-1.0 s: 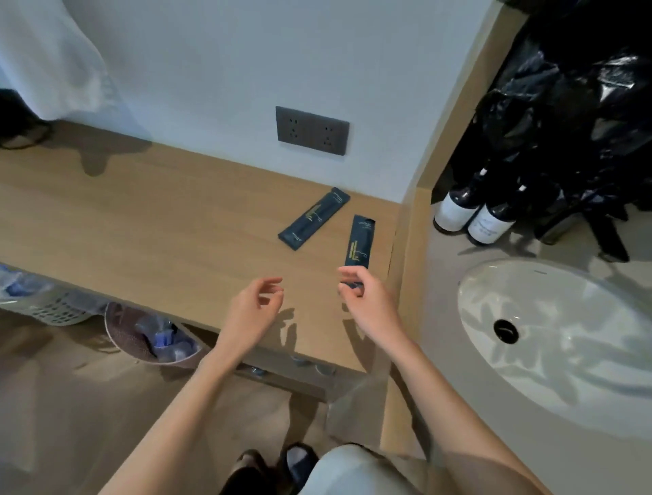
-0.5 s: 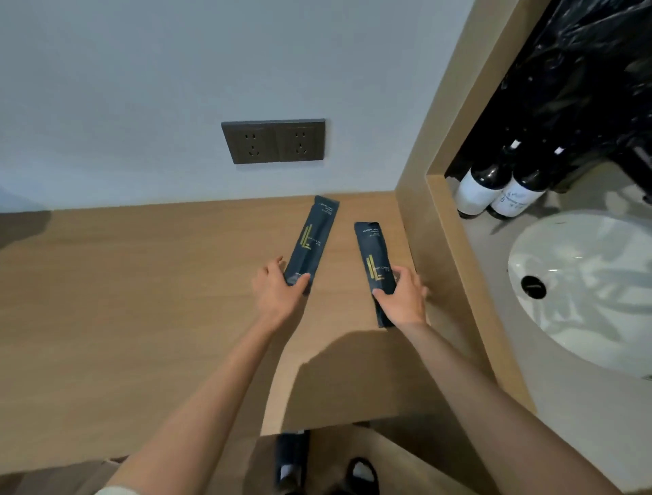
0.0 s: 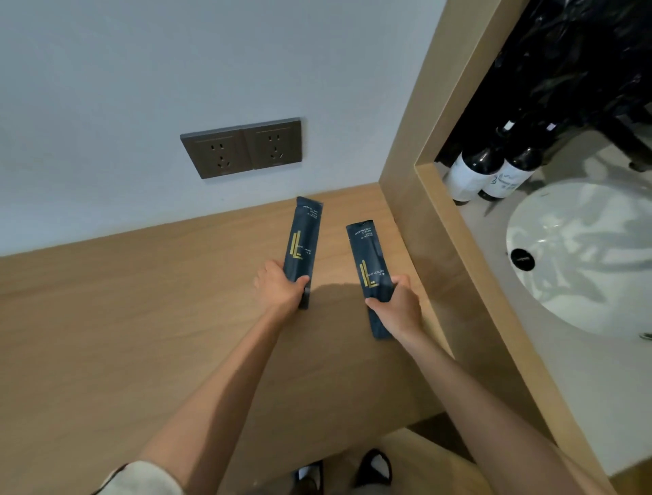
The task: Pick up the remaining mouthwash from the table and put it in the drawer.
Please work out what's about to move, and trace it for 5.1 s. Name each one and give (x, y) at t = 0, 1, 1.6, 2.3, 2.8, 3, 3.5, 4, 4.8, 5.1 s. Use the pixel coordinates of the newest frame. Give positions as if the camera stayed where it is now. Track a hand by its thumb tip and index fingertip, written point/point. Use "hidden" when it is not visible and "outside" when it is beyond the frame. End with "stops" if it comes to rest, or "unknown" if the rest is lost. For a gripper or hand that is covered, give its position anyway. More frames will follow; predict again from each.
dark teal sachet with gold logo: (302, 251) (561, 406) outside outside outside outside outside outside outside outside
dark teal sachet with gold logo: (372, 278) outside outside outside outside outside outside outside outside outside
left hand: (305, 276)/(281, 269) (537, 453)/(506, 424) outside outside outside outside outside outside outside outside
right hand: (366, 299)/(386, 284) outside outside outside outside outside outside outside outside outside

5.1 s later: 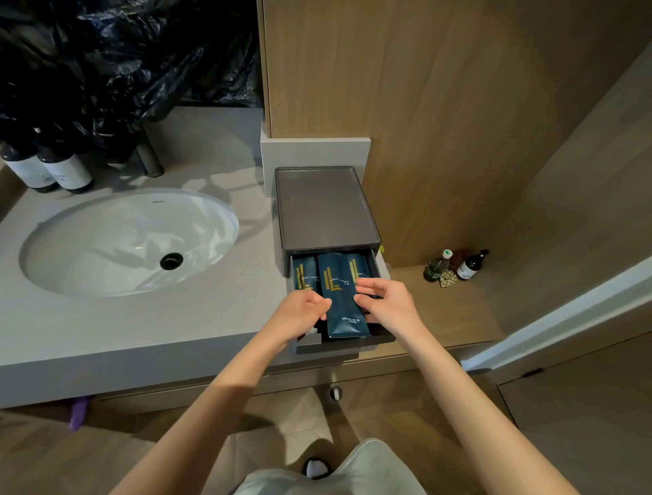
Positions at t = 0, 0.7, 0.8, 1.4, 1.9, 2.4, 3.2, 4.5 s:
dark gray organizer drawer: (341, 300) (341, 300) (341, 300) (341, 300) (341, 300) (341, 300) (338, 300) (326, 263)
left hand: (332, 298)/(328, 317) (325, 290)/(318, 297) (322, 290)/(316, 290) (318, 306)/(315, 273) (318, 305)/(317, 274) (311, 304)/(305, 271) (325, 336)/(319, 307) (297, 263)/(299, 228)
right hand: (355, 296)/(356, 279) (349, 294)/(346, 282) (347, 294)/(345, 280) (358, 295)/(355, 263) (354, 299)/(349, 267) (333, 297)/(335, 261) (354, 340)/(346, 317) (361, 257)/(348, 230)

